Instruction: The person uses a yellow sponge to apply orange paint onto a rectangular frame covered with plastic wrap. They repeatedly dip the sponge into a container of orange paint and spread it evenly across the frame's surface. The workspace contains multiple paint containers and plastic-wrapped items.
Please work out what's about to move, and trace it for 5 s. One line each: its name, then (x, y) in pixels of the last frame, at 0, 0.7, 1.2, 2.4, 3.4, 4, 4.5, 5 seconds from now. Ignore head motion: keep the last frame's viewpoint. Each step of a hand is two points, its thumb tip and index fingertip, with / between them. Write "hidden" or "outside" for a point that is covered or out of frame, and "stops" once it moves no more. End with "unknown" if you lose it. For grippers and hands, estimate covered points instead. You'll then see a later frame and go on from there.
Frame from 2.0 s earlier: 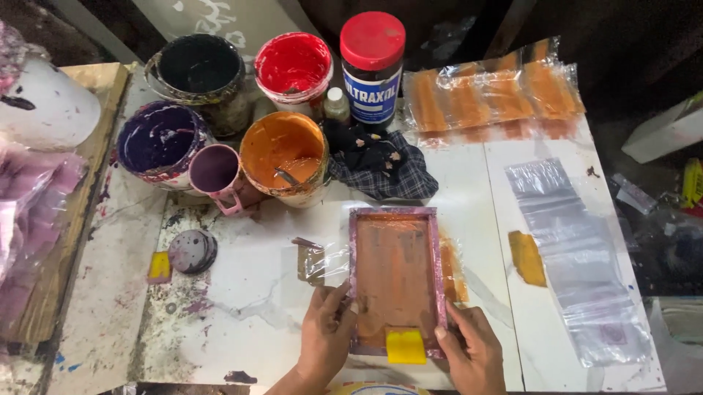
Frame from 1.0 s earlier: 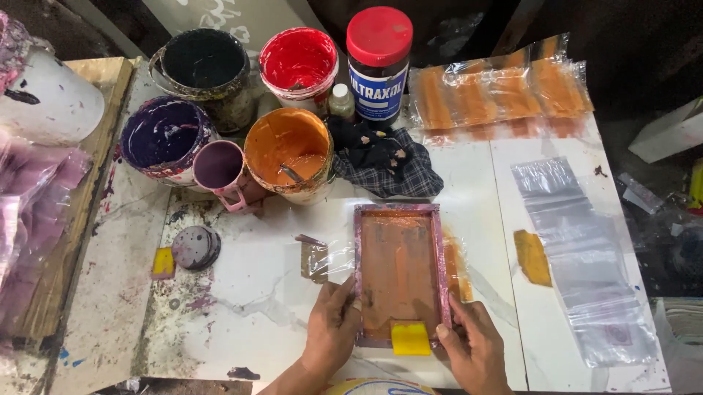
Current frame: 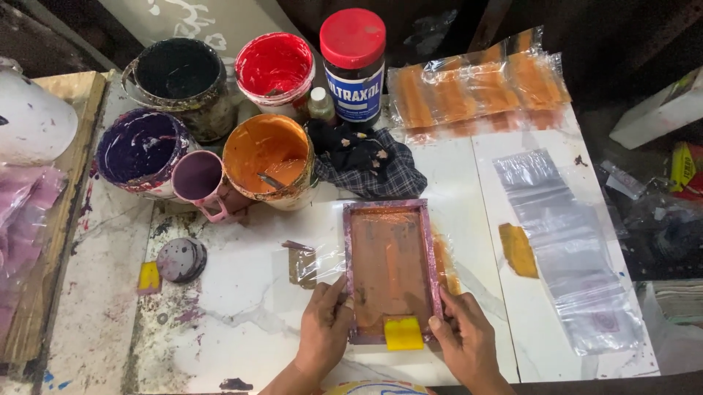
right hand: (434, 319)/(441, 290) (434, 314)/(440, 287) (434, 314)/(440, 288) (384, 178)/(394, 175) (447, 334)/(446, 314) (433, 339)/(441, 311) stops

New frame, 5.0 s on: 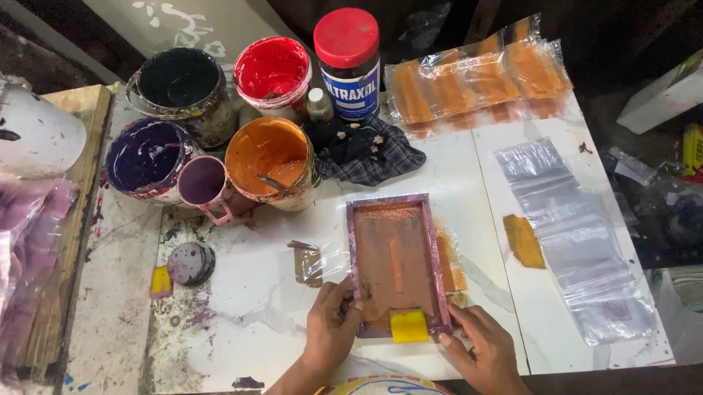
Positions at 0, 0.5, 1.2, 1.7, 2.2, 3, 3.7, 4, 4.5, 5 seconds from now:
left hand: (355, 305)/(354, 278) (355, 305)/(354, 278) (356, 305)/(356, 279) (358, 304)/(354, 277) (356, 304)/(353, 276) (341, 324)/(347, 308) (348, 336)/(356, 321) (351, 337)/(357, 322) (347, 333)/(351, 316) (377, 313)/(360, 275)
right hand: (444, 336)/(448, 305) (443, 336)/(448, 306) (444, 333)/(448, 304) (446, 330)/(449, 303) (444, 329)/(448, 302) (453, 320)/(454, 300) (450, 323)/(455, 296) (451, 324)/(456, 297) (454, 321)/(459, 294) (408, 334)/(407, 323)

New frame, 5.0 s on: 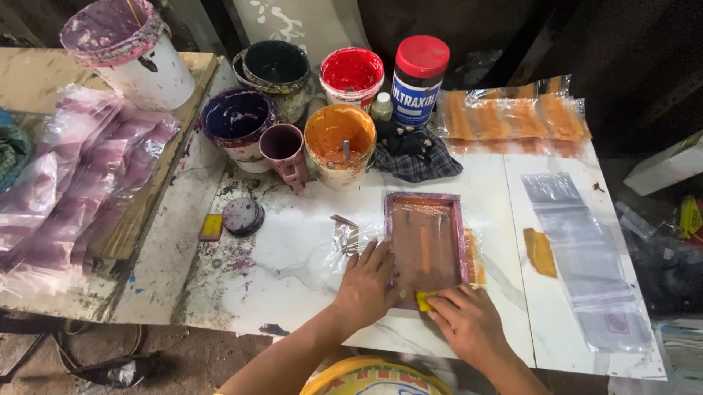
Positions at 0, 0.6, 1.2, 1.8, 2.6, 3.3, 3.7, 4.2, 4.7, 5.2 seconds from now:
yellow sponge squeegee: (426, 301) (426, 286) (423, 293) (436, 204) (429, 203) (433, 212) (433, 215) (404, 202) (402, 259) (423, 271)
left hand: (402, 289)/(392, 253) (407, 311)/(394, 261) (405, 310)/(395, 251) (407, 308)/(392, 249) (410, 305)/(393, 251) (410, 303)/(393, 251) (405, 302)/(393, 249) (407, 304)/(391, 230) (404, 304)/(390, 232) (401, 305)/(392, 232)
right hand: (429, 310)/(429, 301) (440, 289)/(433, 286) (434, 289)/(435, 293) (440, 208)/(446, 206) (433, 210)/(441, 214) (439, 219)/(444, 219) (439, 222)/(439, 218) (411, 203)/(415, 210) (406, 256)/(412, 268) (437, 275)/(427, 278)

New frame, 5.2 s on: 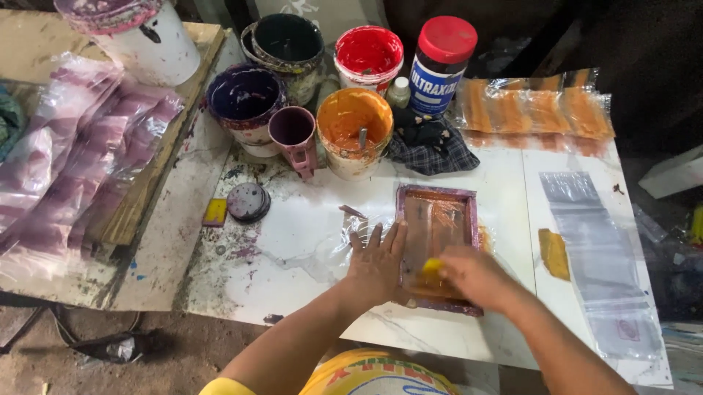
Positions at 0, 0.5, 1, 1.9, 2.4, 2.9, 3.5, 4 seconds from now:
yellow sponge squeegee: (433, 268) (439, 207) (439, 197) (432, 270) (449, 210) (437, 209) (426, 198) (424, 281)
right hand: (447, 272)/(436, 274) (442, 216)/(449, 217) (448, 202)/(451, 203) (441, 281)/(443, 281) (455, 216)/(459, 211) (444, 215)/(448, 217) (433, 200)/(437, 205) (438, 284)/(438, 286)

